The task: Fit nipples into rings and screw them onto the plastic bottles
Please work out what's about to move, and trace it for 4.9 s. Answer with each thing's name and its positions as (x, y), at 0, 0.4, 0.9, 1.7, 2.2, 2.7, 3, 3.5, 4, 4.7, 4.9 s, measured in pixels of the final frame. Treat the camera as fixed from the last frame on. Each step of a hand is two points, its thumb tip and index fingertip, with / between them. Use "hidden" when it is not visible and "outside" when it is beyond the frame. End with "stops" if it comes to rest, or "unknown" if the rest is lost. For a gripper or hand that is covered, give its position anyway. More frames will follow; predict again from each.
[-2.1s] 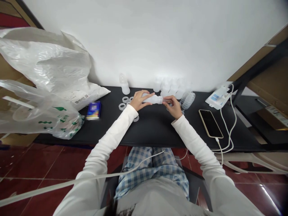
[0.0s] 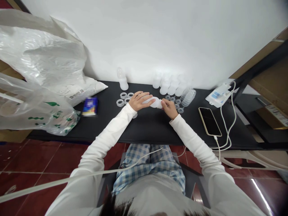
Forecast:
frosted plastic bottle: (152, 102) (153, 101) (150, 98) (151, 104) (157, 102) (135, 81) (139, 82) (132, 81) stops
screw ring with nipple: (160, 104) (160, 103) (159, 98) (162, 103) (166, 102) (140, 77) (144, 77) (132, 75) stops
clear bottle cap: hidden hidden (192, 93) (166, 103) (169, 102) (143, 75) (147, 75) (132, 72) stops
white plastic screw ring: hidden hidden hidden (138, 96) (138, 96) (138, 96) (138, 96) (138, 96) (138, 96) (156, 97) (157, 98)
clear silicone nipple: hidden hidden hidden hidden hidden hidden hidden hidden (165, 100) (160, 100) (159, 100)
left hand: (150, 100)/(153, 100) (150, 100)/(152, 100) (147, 100)/(150, 94) (155, 109)/(155, 101) (154, 105)/(160, 96) (140, 83)/(134, 81) (142, 85)/(137, 79) (135, 85)/(129, 78) (139, 86)/(134, 80) (155, 94)/(153, 94) (157, 97)/(156, 96)
right hand: (161, 100)/(161, 107) (162, 95)/(159, 108) (188, 89)/(193, 86) (169, 99)/(165, 100) (171, 93)/(167, 98) (164, 100)/(165, 103) (163, 104)/(165, 105) (167, 105)/(164, 104) (166, 101)/(162, 101) (163, 98)/(162, 97) (161, 98)/(161, 97)

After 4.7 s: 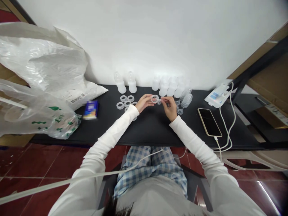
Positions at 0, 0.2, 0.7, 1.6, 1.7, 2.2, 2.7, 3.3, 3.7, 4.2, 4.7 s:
frosted plastic bottle: (155, 85) (155, 85) (155, 85) (155, 85) (155, 85) (155, 85) (155, 85) (155, 82) (150, 95) (147, 101) (146, 104)
white plastic screw ring: (155, 99) (156, 100) (156, 102) (157, 101) (156, 102) (155, 104) (158, 103) (164, 101) (161, 97) (157, 101) (155, 104)
clear silicone nipple: (159, 101) (158, 102) (157, 102) (157, 102) (156, 103) (155, 105) (159, 102) (167, 100) (164, 98) (160, 101) (159, 104)
left hand: (154, 96)/(153, 96) (156, 99)/(155, 98) (158, 101)/(155, 100) (156, 104)/(153, 101) (156, 104)/(153, 102) (155, 106)/(151, 104) (156, 103)/(154, 99) (159, 85)/(153, 81) (150, 100)/(151, 91) (149, 105)/(150, 95) (146, 98)/(147, 101)
right hand: (162, 100)/(161, 99) (160, 100)/(160, 99) (157, 100)/(157, 99) (157, 102)/(158, 100) (157, 102)/(157, 100) (155, 103)/(156, 102) (161, 99)/(158, 98) (167, 97)/(168, 100) (164, 98)/(166, 97) (159, 103)/(159, 101) (158, 106)/(157, 104)

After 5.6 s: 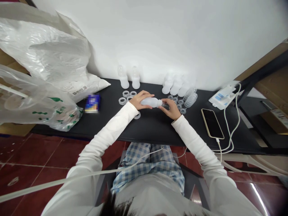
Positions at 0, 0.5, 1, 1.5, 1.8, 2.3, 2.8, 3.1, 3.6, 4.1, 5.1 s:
frosted plastic bottle: (150, 102) (153, 104) (151, 98) (149, 96) (149, 101) (152, 105) (154, 103) (149, 89) (142, 82) stops
white plastic screw ring: (160, 103) (161, 106) (159, 98) (158, 95) (160, 102) (163, 105) (163, 103) (155, 84) (143, 76) stops
clear silicone nipple: (164, 104) (164, 101) (164, 98) (162, 95) (164, 102) (166, 105) (166, 103) (158, 81) (143, 74) stops
clear bottle cap: hidden hidden (188, 94) (196, 94) (168, 102) (167, 105) (167, 103) (159, 81) (143, 73) stops
white plastic screw ring: (137, 115) (137, 115) (137, 115) (137, 115) (137, 115) (137, 115) (137, 115) (137, 115) (137, 115) (137, 115) (145, 109)
clear silicone nipple: hidden hidden hidden hidden hidden hidden hidden hidden hidden (170, 106) (165, 103)
left hand: (151, 108)/(153, 96) (152, 107)/(154, 101) (150, 103)/(151, 95) (150, 102)/(149, 91) (154, 107)/(152, 96) (156, 101)/(154, 103) (157, 110)/(156, 97) (152, 94)/(147, 86) (147, 84)/(141, 79) (145, 98)/(143, 96) (148, 110)/(147, 106)
right hand: (158, 107)/(159, 101) (162, 100)/(160, 111) (183, 91)/(182, 91) (194, 89)/(191, 88) (168, 100)/(168, 98) (169, 100)/(165, 101) (169, 96)/(166, 98) (170, 99)/(168, 97) (168, 108)/(169, 109) (170, 108)/(169, 106) (165, 103)/(164, 100)

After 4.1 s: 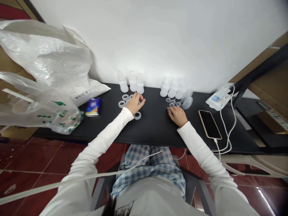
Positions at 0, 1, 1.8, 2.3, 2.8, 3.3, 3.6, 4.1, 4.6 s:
white plastic screw ring: (137, 115) (144, 111) (158, 100) (158, 101) (156, 103) (158, 101) (157, 102) (157, 101) (161, 99)
clear silicone nipple: (169, 109) (163, 106) (159, 102) (158, 103) (157, 104) (159, 102) (158, 103) (158, 100) (164, 99)
left hand: (143, 101)/(142, 99) (147, 113)/(146, 109) (157, 97)/(155, 100) (159, 100)/(156, 101) (159, 101)/(155, 104) (159, 102)/(155, 101) (158, 104)/(154, 103) (158, 102)/(154, 102) (156, 103)/(158, 99)
right hand: (169, 110)/(168, 109) (163, 105)/(162, 102) (160, 100)/(161, 99) (159, 101)/(160, 98) (157, 102)/(158, 102) (159, 101)/(160, 99) (158, 102)/(160, 101) (158, 102)/(161, 100) (164, 98)/(164, 99)

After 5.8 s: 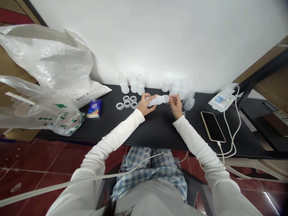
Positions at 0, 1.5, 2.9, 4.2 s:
frosted plastic bottle: (156, 100) (151, 103) (151, 111) (153, 107)
white plastic screw ring: (166, 99) (161, 103) hidden (162, 109)
clear silicone nipple: (170, 99) (165, 105) hidden (166, 111)
left hand: (155, 105)/(156, 95) (148, 100)/(149, 99) (152, 101)/(152, 107) (149, 98)/(151, 103)
right hand: (170, 98)/(170, 97) (163, 105)/(163, 102) (156, 115)/(151, 116) (165, 105)/(161, 111)

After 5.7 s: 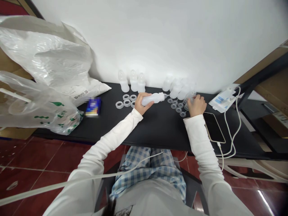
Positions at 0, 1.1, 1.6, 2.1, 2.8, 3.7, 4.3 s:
frosted plastic bottle: (151, 99) (155, 107) (157, 102) (128, 85) hidden (130, 88) (130, 88)
white plastic screw ring: (162, 97) (165, 107) (166, 103) (127, 80) hidden (129, 81) (129, 81)
clear silicone nipple: (166, 95) (168, 107) (169, 103) (127, 76) hidden (128, 77) (128, 77)
clear bottle cap: (192, 101) (169, 107) (170, 103) (126, 75) hidden (128, 76) (128, 76)
white plastic screw ring: (141, 103) (141, 103) (141, 103) (141, 103) (141, 103) (154, 104) (152, 97)
clear silicone nipple: hidden hidden hidden hidden (170, 100) (169, 100) (160, 102)
left hand: (153, 102)/(150, 95) (160, 107)/(155, 104) (158, 106)/(158, 97) (134, 87)/(127, 83) unknown
right hand: (189, 95)/(193, 97) (171, 101)/(168, 105) unknown

